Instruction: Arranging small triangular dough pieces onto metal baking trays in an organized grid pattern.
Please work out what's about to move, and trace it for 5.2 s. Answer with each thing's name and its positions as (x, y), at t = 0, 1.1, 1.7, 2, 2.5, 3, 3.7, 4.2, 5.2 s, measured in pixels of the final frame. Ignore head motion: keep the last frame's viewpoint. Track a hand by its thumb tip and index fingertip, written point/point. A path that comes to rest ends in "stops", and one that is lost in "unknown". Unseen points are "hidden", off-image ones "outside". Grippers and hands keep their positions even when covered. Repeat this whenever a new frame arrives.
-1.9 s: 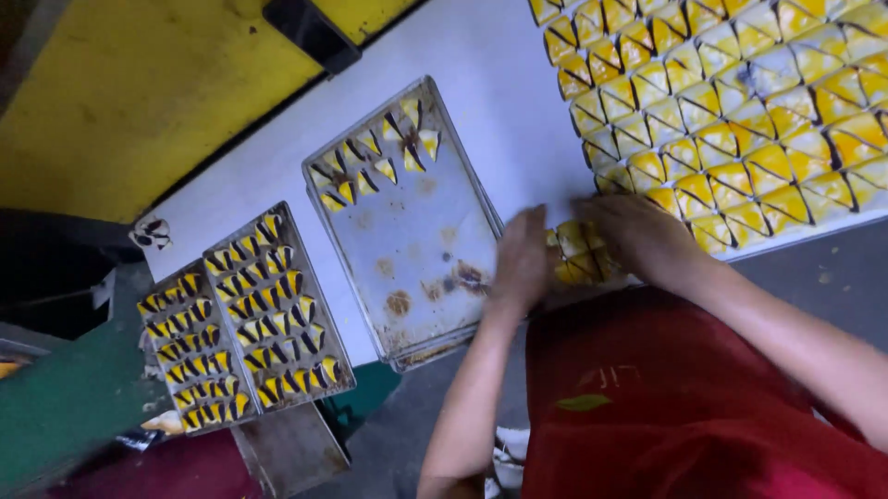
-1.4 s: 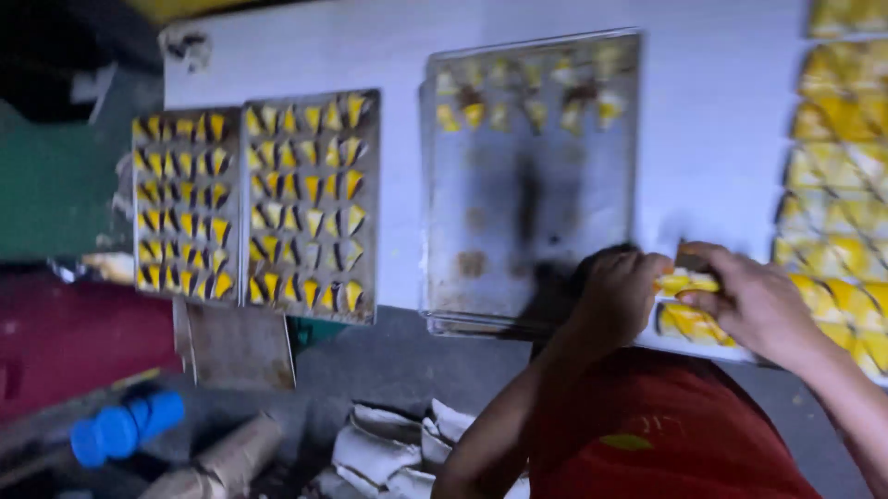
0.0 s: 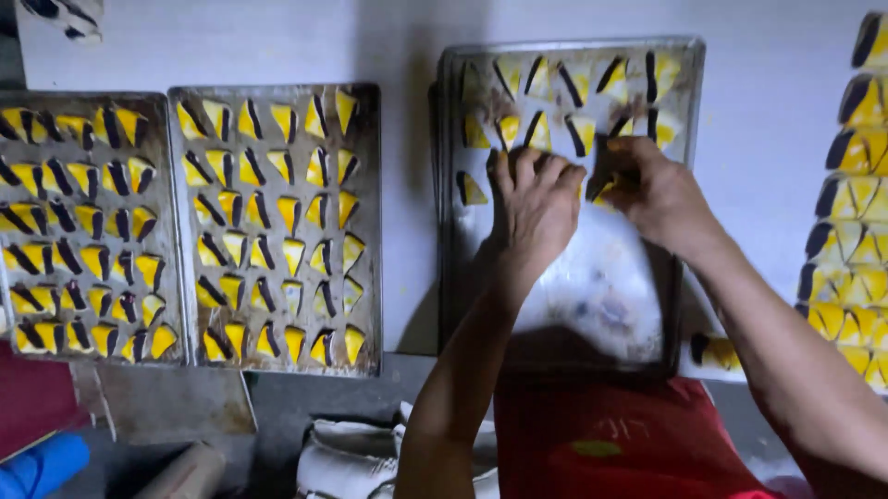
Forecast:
stacked metal baking trays: (566, 208) (566, 208) (566, 208) (566, 208) (566, 208) (566, 208) (566, 208) (566, 208) (589, 203)
bunch of yellow dough triangles: (724, 355) (779, 349) (755, 354) (762, 370) (482, 246) (516, 237) (567, 243) (591, 250) (737, 263)
left hand: (572, 189)/(581, 170) (774, 364)/(782, 335) (747, 370)/(755, 335) (742, 370)/(731, 345) (472, 243)/(464, 228) (507, 243)/(507, 216) (588, 249)/(596, 225) (584, 237)/(589, 228) (461, 248)/(450, 237)
right hand: (597, 193)/(602, 144) (806, 361)/(806, 335) (771, 370)/(775, 330) (770, 388)/(769, 346) (493, 248)/(494, 223) (524, 246)/(525, 217) (599, 256)/(605, 211) (652, 245)/(651, 220) (706, 334)/(709, 292)

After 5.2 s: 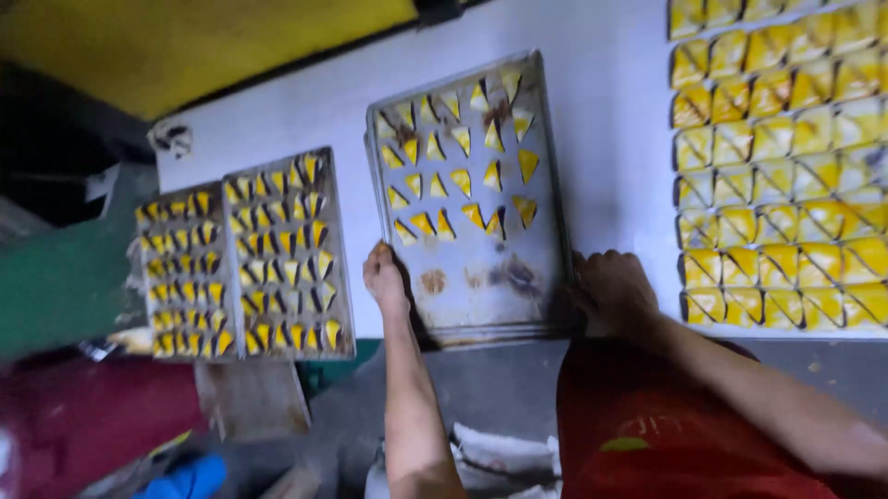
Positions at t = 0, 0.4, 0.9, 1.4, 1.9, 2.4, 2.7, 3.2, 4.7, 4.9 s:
stacked metal baking trays: (475, 201) (502, 179) (499, 187) (499, 187) (531, 188) (521, 190) stops
bunch of yellow dough triangles: (465, 219) (465, 219) (505, 202) (509, 205) (516, 208) stops
bunch of yellow dough triangles: (721, 12) (721, 12) (721, 12) (721, 12) (721, 12) (739, 19) (721, 28) (703, 12) (520, 251) (530, 256)
left hand: (384, 248)/(382, 242) (428, 240)/(406, 228) (523, 205)/(508, 193) (493, 195)/(497, 198) (458, 188)/(432, 176) (768, 1)/outside (702, 4)/outside (701, 27)/(699, 12) (501, 260)/(499, 237) (518, 255)/(517, 240)
right hand: (576, 294)/(579, 258) (621, 271)/(627, 232) (540, 219)/(545, 205) (547, 216)/(548, 200) (662, 220)/(664, 187) (800, 2)/outside outside (707, 42)/(711, 10) (517, 270)/(512, 237) (541, 260)/(540, 223)

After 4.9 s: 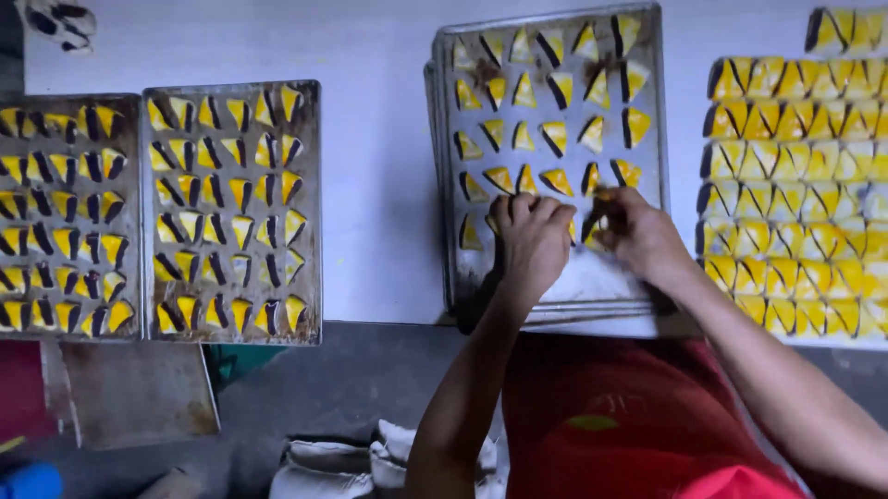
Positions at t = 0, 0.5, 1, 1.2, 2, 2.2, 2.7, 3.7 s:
bunch of yellow dough triangles: (566, 229) (553, 230) (548, 219) stops
bunch of yellow dough triangles: (763, 78) (763, 78) (783, 69) (757, 83) (747, 78) (636, 235) (512, 263) (576, 277)
left hand: (566, 224)/(571, 206) (615, 209)/(621, 193) (859, 44)/(878, 23) (825, 55)/(843, 32) (752, 83)/(766, 50) (614, 243)/(617, 218) (489, 280)/(487, 261) (600, 274)/(603, 250)
right hand: (595, 231)/(595, 191) (643, 217)/(638, 206) (876, 52)/(872, 31) (849, 45)/(848, 51) (767, 93)/(779, 48) (642, 242)/(630, 222) (512, 289)/(506, 262) (613, 279)/(615, 243)

